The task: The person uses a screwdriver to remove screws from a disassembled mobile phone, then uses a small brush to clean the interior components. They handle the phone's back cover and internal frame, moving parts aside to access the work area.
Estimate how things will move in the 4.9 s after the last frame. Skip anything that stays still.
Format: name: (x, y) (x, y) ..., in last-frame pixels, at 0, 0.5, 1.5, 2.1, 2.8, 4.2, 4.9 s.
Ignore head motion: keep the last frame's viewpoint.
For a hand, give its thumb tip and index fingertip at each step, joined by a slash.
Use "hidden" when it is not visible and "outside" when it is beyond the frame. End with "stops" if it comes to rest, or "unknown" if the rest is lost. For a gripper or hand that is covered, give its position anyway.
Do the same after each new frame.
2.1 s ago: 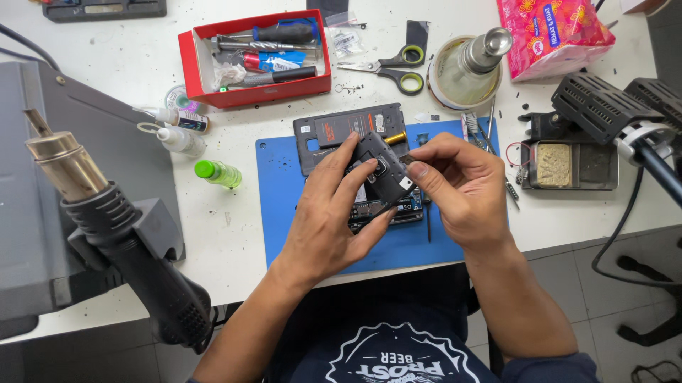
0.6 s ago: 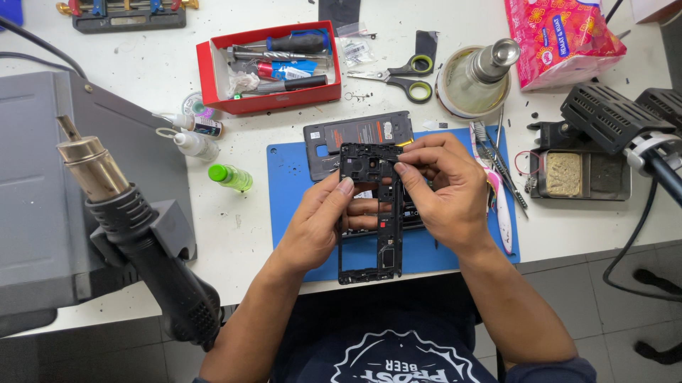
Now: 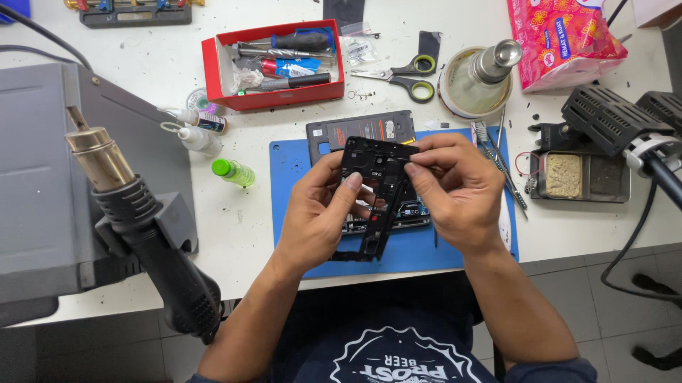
black plastic phone midframe: (371, 196) (332, 183) (334, 196) stops
left hand: (355, 177)/(367, 159) (356, 202)/(374, 191) (375, 225)/(363, 183) stops
right hand: (414, 165)/(418, 160) (439, 157)/(446, 156) (390, 190)/(384, 191) (390, 190)/(385, 194) (389, 193)/(385, 201) stops

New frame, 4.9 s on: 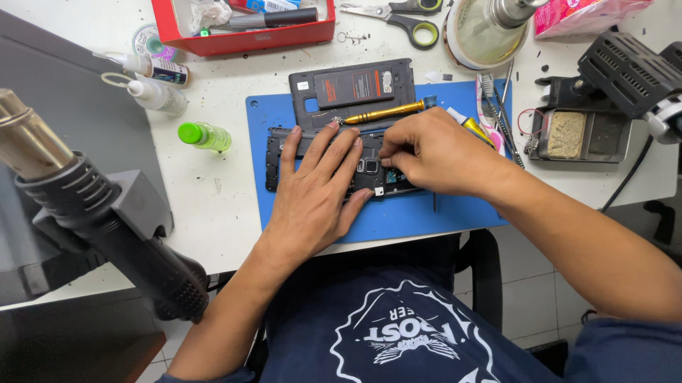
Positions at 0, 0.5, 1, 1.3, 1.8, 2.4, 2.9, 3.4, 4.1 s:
left hand: (372, 189)/(360, 143) (372, 191)/(359, 144) (372, 191)/(360, 145) (372, 190)/(360, 144) (371, 191)/(359, 145) (372, 192)/(360, 145) (371, 193)/(362, 151) (370, 191)/(366, 161) (371, 191)/(365, 182)

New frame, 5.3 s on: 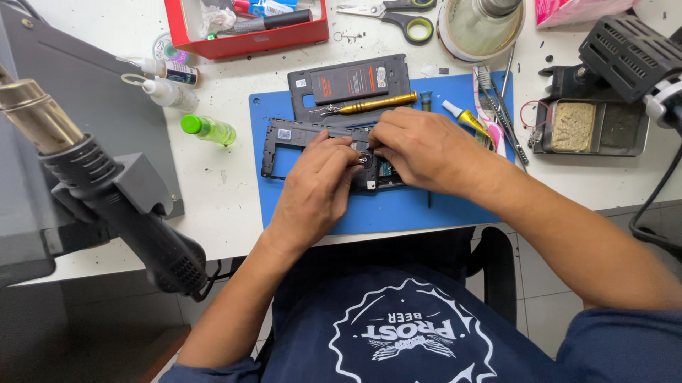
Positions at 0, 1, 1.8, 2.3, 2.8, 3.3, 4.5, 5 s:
black plastic phone midframe: (321, 149) (324, 145) (322, 145) (319, 149) (322, 150) (323, 157) (345, 171) (345, 154)
small metal key ring: (323, 111) (303, 86) (299, 97) stops
left hand: (359, 164)/(359, 163) (298, 104)/(303, 72) (288, 106)/(287, 91) (361, 174)/(356, 148) (364, 173)/(361, 155) (366, 200)/(357, 131) (322, 124)/(336, 102) (335, 131)/(330, 113)
right hand: (375, 146)/(380, 150) (379, 149)/(382, 152) (381, 145)/(379, 145) (383, 149)/(380, 145) (383, 153)/(377, 144) (386, 143)/(378, 133) (390, 125)/(387, 97) (383, 133)/(384, 119)

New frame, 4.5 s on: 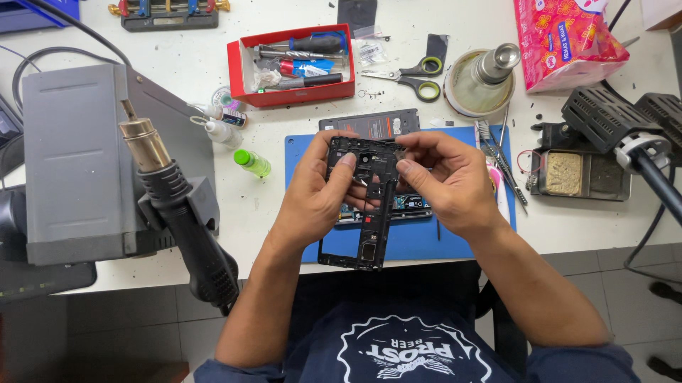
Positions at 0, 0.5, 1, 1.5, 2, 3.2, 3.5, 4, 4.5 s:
black plastic phone midframe: (364, 200) (365, 187) (367, 188) (363, 187) (376, 191) (356, 182) (355, 186) (352, 182) (338, 184)
left hand: (348, 161)/(360, 144) (358, 167)/(353, 153) (364, 170)/(359, 161) (363, 171)/(358, 164) (368, 200)/(371, 188) (396, 231)/(384, 189) (398, 235)/(386, 192) (388, 213)/(380, 184) (375, 198)/(365, 193)
right hand: (403, 164)/(401, 142) (397, 170)/(398, 159) (399, 173)/(400, 166) (398, 177)/(400, 171) (408, 183)/(413, 182) (397, 169)/(394, 174) (394, 171)/(391, 176) (397, 168)/(392, 173) (390, 181)/(385, 189)

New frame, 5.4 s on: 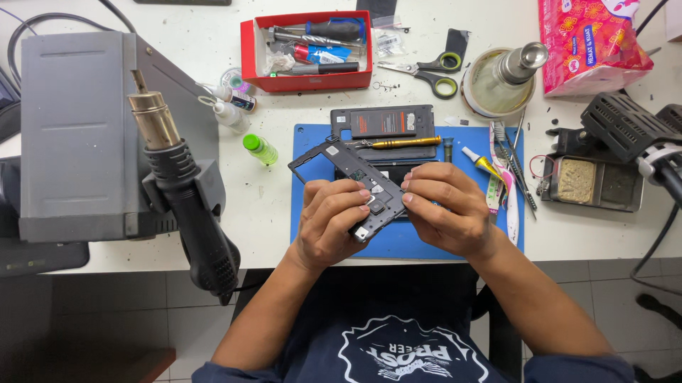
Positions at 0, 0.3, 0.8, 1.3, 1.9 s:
black plastic phone midframe: (352, 183) (356, 173) (355, 167) (358, 163) (362, 154)
left hand: (377, 208)/(368, 209) (389, 214)/(375, 205) (388, 229)/(378, 200) (387, 220)/(384, 210) (386, 219)/(380, 203)

